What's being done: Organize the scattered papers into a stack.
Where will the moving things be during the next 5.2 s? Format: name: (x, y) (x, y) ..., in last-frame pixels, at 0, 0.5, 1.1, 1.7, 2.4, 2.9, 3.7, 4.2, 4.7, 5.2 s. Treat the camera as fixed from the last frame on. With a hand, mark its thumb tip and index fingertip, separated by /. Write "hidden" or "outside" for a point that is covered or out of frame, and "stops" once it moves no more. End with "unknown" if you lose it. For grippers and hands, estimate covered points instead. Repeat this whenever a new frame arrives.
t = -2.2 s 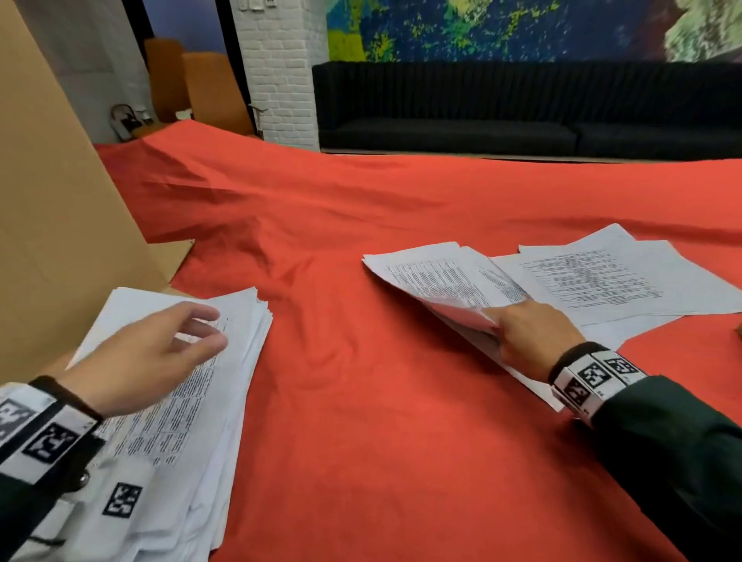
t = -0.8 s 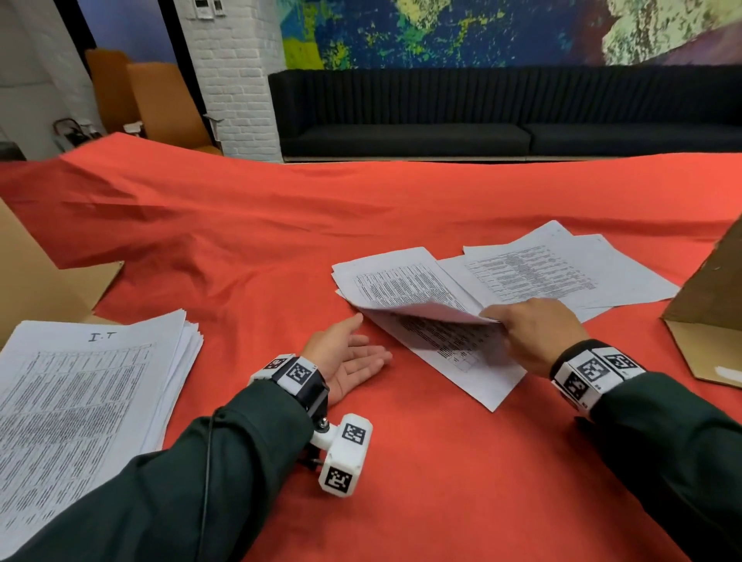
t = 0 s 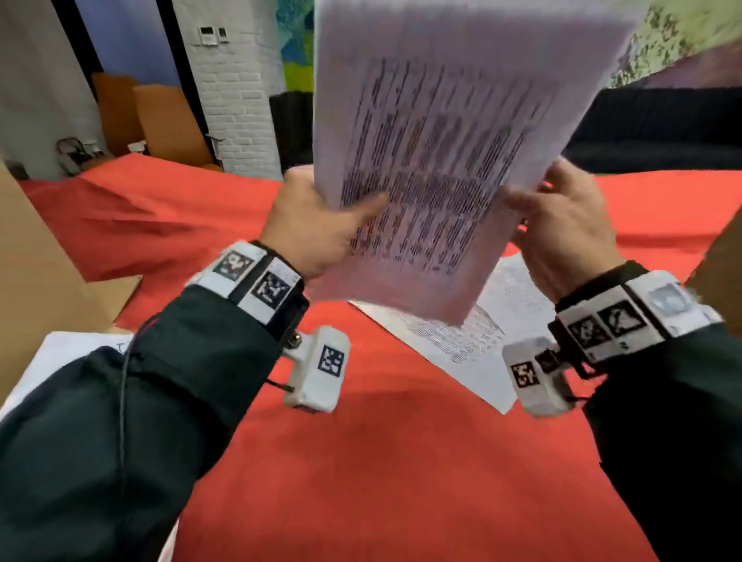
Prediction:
thin sheaf of printed papers: (441, 162) (409, 238) (414, 231) (79, 422) (82, 447) hidden hidden hidden hidden hidden
loose bunch of printed sheets: (487, 324) (487, 324) (487, 324) (498, 302) (506, 286) (470, 314) (429, 367) (390, 377) (441, 379) (446, 360)
left hand: (386, 198)/(385, 173) (371, 221)/(358, 208) (366, 261)/(359, 257) (50, 428)/(24, 442) (22, 486)/outside (381, 348)/(372, 337) (340, 375)/(323, 371) (304, 339)/(328, 352) (370, 373)/(339, 364) (349, 357)/(333, 338)
right hand: (492, 200)/(494, 164) (482, 224)/(483, 199) (452, 304)/(445, 277) (480, 374)/(456, 317) (514, 329)/(509, 316) (444, 354)/(438, 346) (484, 375)/(453, 383) (481, 354)/(436, 333) (598, 220)/(559, 190) (588, 178)/(572, 154)

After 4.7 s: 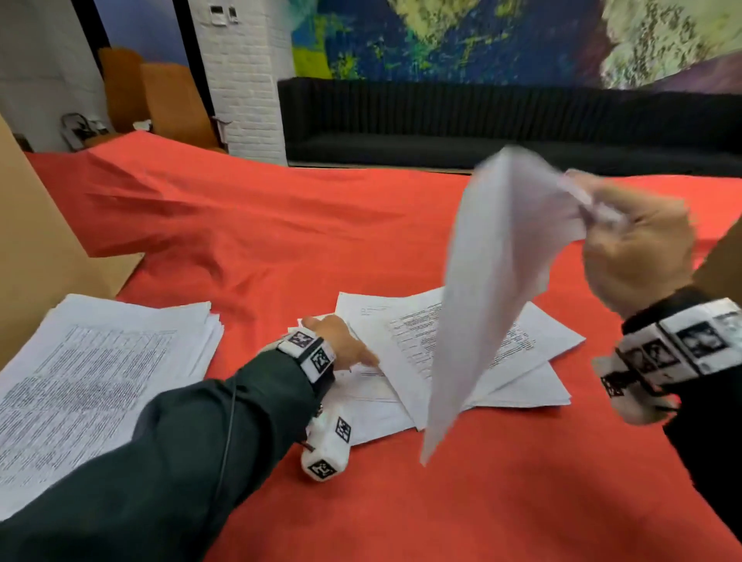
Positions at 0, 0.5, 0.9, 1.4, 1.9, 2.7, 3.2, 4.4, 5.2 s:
loose bunch of printed sheets: (435, 359) (441, 348) (433, 367) (429, 371) (463, 293) (443, 314) (427, 321) (428, 292) (401, 361)
left hand: (366, 357)/(336, 347) (347, 341)/(332, 321) (337, 278)/(316, 305) (375, 338)/(344, 321) (384, 261)/(353, 257) (368, 316)/(378, 275) (352, 277)/(369, 261) (356, 300)/(332, 282) (343, 379)/(341, 350)
right hand: (598, 213)/(563, 182) (592, 172)/(578, 147) (560, 357)/(509, 362) (525, 406)/(489, 378) (561, 281)/(613, 252) (556, 298)/(550, 270) (545, 316)/(566, 245) (532, 290)/(542, 269) (478, 351)/(475, 327)

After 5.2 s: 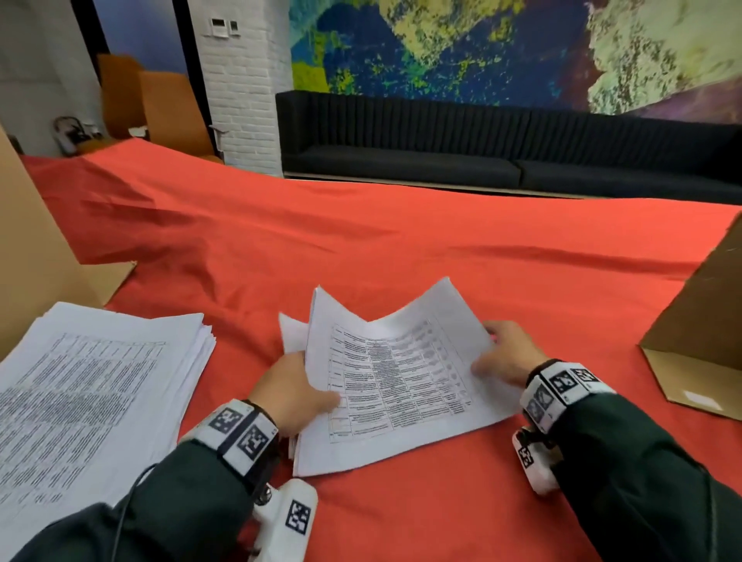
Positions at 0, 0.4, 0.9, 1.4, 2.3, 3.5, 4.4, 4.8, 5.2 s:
thick stack of printed papers: (83, 406) (83, 406) (83, 406) (83, 406) (83, 406) (83, 406) (83, 406) (83, 406) outside
loose bunch of printed sheets: (394, 380) (425, 348) (415, 341) (400, 320) (397, 321) (424, 283) (57, 444) (70, 447) hidden
left hand: (336, 397)/(334, 367) (345, 347)/(344, 308) (332, 279)/(322, 297) (323, 240)/(313, 261) (324, 321)/(314, 312) (390, 312)/(369, 315) (9, 436)/(1, 409) (21, 438)/outside (22, 435)/outside
right hand: (471, 370)/(468, 346) (521, 349)/(525, 313) (534, 320)/(546, 299) (525, 300)/(499, 274) (525, 296)/(513, 253) (473, 312)/(472, 284) (149, 419)/(163, 410) (131, 381)/(158, 368) (119, 375)/(151, 364)

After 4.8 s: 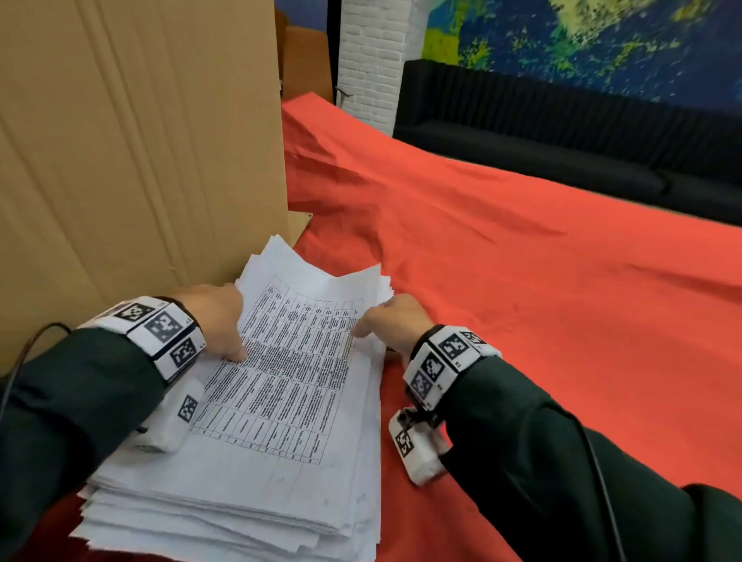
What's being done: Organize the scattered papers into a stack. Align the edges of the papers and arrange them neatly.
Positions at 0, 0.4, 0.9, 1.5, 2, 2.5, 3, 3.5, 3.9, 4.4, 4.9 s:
thick stack of printed papers: (269, 400) (277, 395) (271, 390) (717, 190) outside outside outside outside outside outside outside
left hand: (248, 357)/(224, 314) (249, 354)/(225, 308) (254, 357)/(230, 309) (566, 222)/(560, 210) outside/(727, 243) outside/(737, 185) outside (638, 272)/(542, 194) (692, 324)/(632, 291) (631, 254)/(605, 287) (658, 279)/(651, 303)
right hand: (344, 333)/(358, 326) (344, 327)/(354, 320) (330, 337)/(337, 305) outside outside outside outside outside outside outside outside

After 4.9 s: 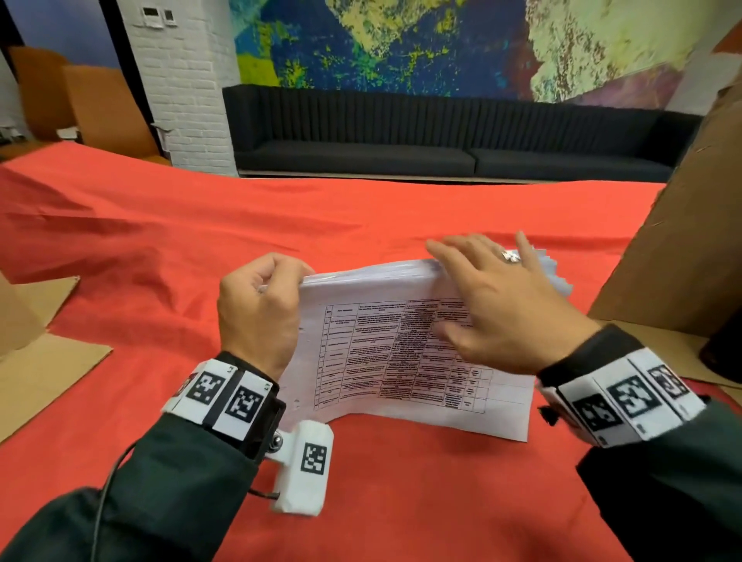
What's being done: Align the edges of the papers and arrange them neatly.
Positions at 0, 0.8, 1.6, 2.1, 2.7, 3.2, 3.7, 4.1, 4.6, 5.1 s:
thick stack of printed papers: (408, 348) (430, 204) (410, 280) (398, 270) (391, 274) (389, 270) (386, 273) (407, 245) (388, 288) (384, 328)
left hand: (293, 266)/(311, 285) (384, 229)/(367, 217) (380, 236)/(354, 217) (372, 223)/(343, 216) (301, 111)/(321, 153) (323, 118)/(323, 157) (316, 87)/(330, 138) (362, 231)/(313, 198) (301, 283)/(281, 267) (249, 242)/(254, 253)
right hand: (431, 334)/(429, 246) (468, 220)/(477, 186) (461, 251)/(475, 224) (443, 242)/(463, 219) (463, 187)/(462, 122) (431, 188)/(443, 150) (400, 196)/(377, 146) (442, 156)/(457, 146) (484, 296)/(482, 273) (471, 300)/(522, 235)

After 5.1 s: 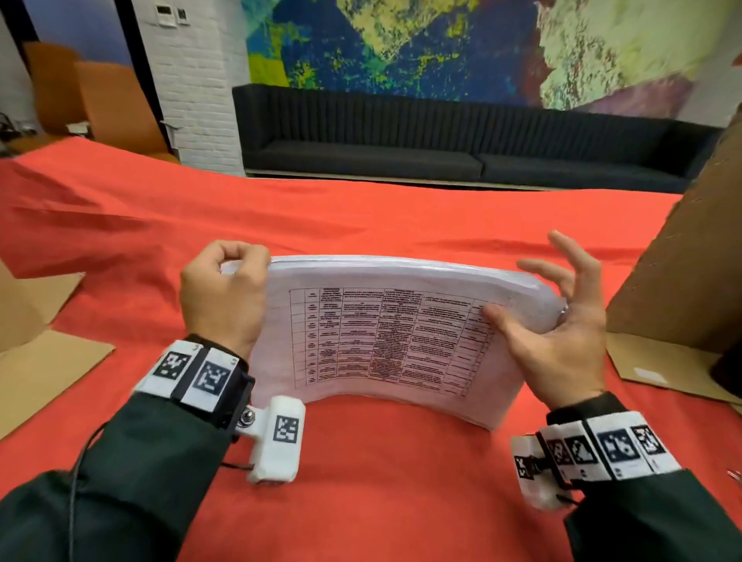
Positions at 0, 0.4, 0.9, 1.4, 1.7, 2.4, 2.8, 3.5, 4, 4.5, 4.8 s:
thick stack of printed papers: (392, 336) (386, 334) (384, 348) (387, 293) (422, 254) (396, 288) (401, 288) (393, 298) (418, 279) (388, 289) (377, 333)
left hand: (258, 245)/(263, 257) (307, 320)/(290, 295) (316, 337)/(297, 291) (366, 268)/(350, 238) (343, 196)/(242, 120) (354, 230)/(329, 231) (313, 129)/(332, 164) (303, 105)/(301, 225) (369, 151)/(322, 187) (293, 286)/(280, 274) (292, 288)/(275, 300)
right hand: (481, 311)/(536, 246) (472, 338)/(479, 292) (480, 364)/(473, 319) (440, 297)/(449, 239) (467, 257)/(477, 229) (470, 271)/(503, 243) (507, 196)/(483, 152) (453, 234)/(458, 193) (446, 222)/(459, 202) (484, 300)/(488, 285) (468, 338)/(485, 301)

